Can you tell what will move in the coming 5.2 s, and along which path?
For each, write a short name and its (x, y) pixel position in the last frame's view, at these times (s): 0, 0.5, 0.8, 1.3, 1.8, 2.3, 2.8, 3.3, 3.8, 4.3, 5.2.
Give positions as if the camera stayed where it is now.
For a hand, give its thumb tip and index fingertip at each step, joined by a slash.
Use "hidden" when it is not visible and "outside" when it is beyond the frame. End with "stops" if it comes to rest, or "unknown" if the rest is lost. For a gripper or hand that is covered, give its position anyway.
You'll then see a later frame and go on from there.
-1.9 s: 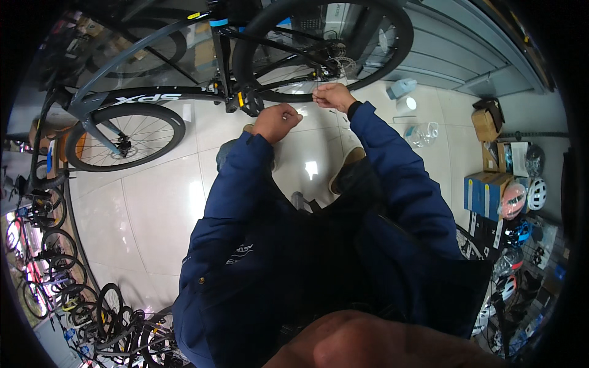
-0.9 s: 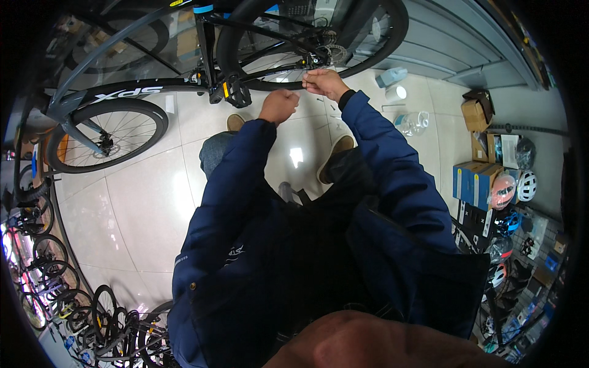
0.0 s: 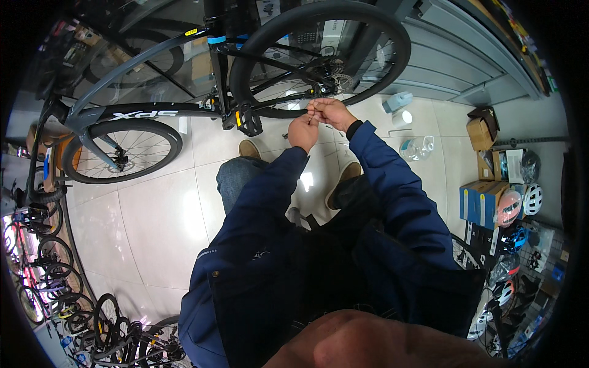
left hand: (317, 116)/(315, 119) (316, 116)/(320, 122) (316, 118)/(312, 122) (251, 134)/(254, 130) (203, 142)/(213, 140) (206, 144)/(215, 140) (206, 145)/(215, 142) (200, 154)/(204, 150) (189, 156)/(198, 151) (108, 207)/(110, 192) (14, 187)/(14, 182)
right hand: (313, 102)/(308, 103) (314, 102)/(310, 103) (316, 101)/(312, 104) (318, 98)/(314, 100) (318, 98)/(315, 97) (319, 100)/(314, 99) (320, 103)/(317, 104) (317, 105)/(315, 110) (311, 106)/(310, 113) (321, 106)/(330, 109) (377, 104)/(375, 105)

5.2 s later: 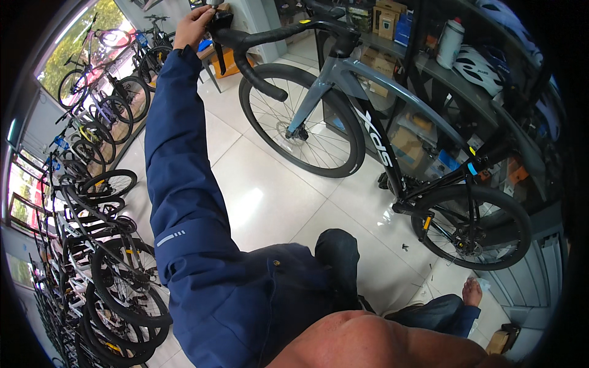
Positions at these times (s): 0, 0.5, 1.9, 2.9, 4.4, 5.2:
green syringe with yellow plunger: hidden hidden hidden hidden (440, 261) (426, 269)
left hand: (212, 11)/(213, 9) (211, 9)/(216, 8) (193, 57)/(189, 47) (413, 276)/(411, 269) (452, 227)/(457, 228) (442, 244)/(446, 246)
right hand: (474, 279)/(472, 278) (473, 278)/(471, 279) (476, 293)/(474, 290) unknown

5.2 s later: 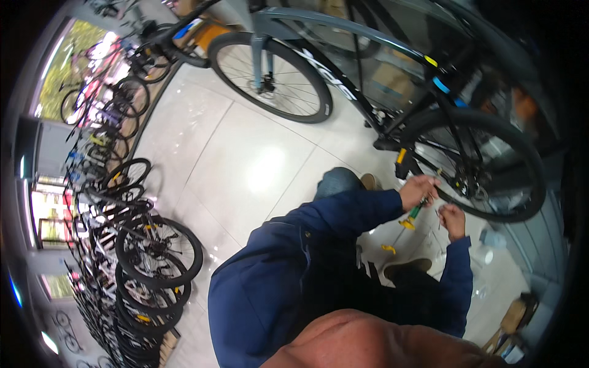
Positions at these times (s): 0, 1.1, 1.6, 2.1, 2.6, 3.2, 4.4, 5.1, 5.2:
green syringe with yellow plunger: (414, 213) (416, 210) (410, 211) (410, 210) (410, 210) (410, 209) (429, 220) stops
small metal hex key: hidden hidden hidden (449, 198) (448, 199) (447, 196) (427, 224) (416, 228) (416, 228)
left hand: (431, 182)/(438, 185) (432, 181)/(438, 185) (428, 184)/(434, 186) (428, 181)/(433, 186) (428, 182)/(433, 186) (428, 183)/(433, 187) (443, 197)/(447, 201) (446, 192)/(449, 196) (446, 189)/(450, 195)
right hand: (441, 208)/(442, 209) (451, 196)/(449, 198) (450, 197)/(445, 193) (447, 194)/(443, 192) (445, 192)/(444, 195) (445, 192)/(442, 194) (424, 226)/(427, 228) (430, 221)/(430, 218) (431, 221)/(430, 218)

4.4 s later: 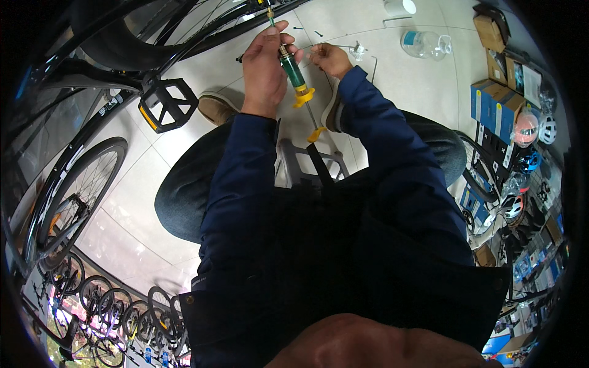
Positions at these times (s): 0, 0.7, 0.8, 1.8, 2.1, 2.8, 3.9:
green syringe with yellow plunger: (294, 74) (292, 63) (294, 66) (280, 76) (285, 69) (283, 68) (287, 74)
small metal hex key: (306, 51) (292, 97) (292, 97) hidden hidden hidden hidden
left hand: (272, 31)/(285, 25) (266, 22)/(280, 18) (262, 20)/(278, 16) (262, 13)/(277, 11) (257, 12)/(271, 11) (263, 10)/(273, 10) (236, 5)/outside
right hand: (306, 56)/(311, 51) (296, 70)/(293, 65) (297, 68)/(292, 64) (284, 64)/(264, 75) (280, 71)/(271, 72) (275, 75)/(273, 69) (264, 22)/(264, 22)

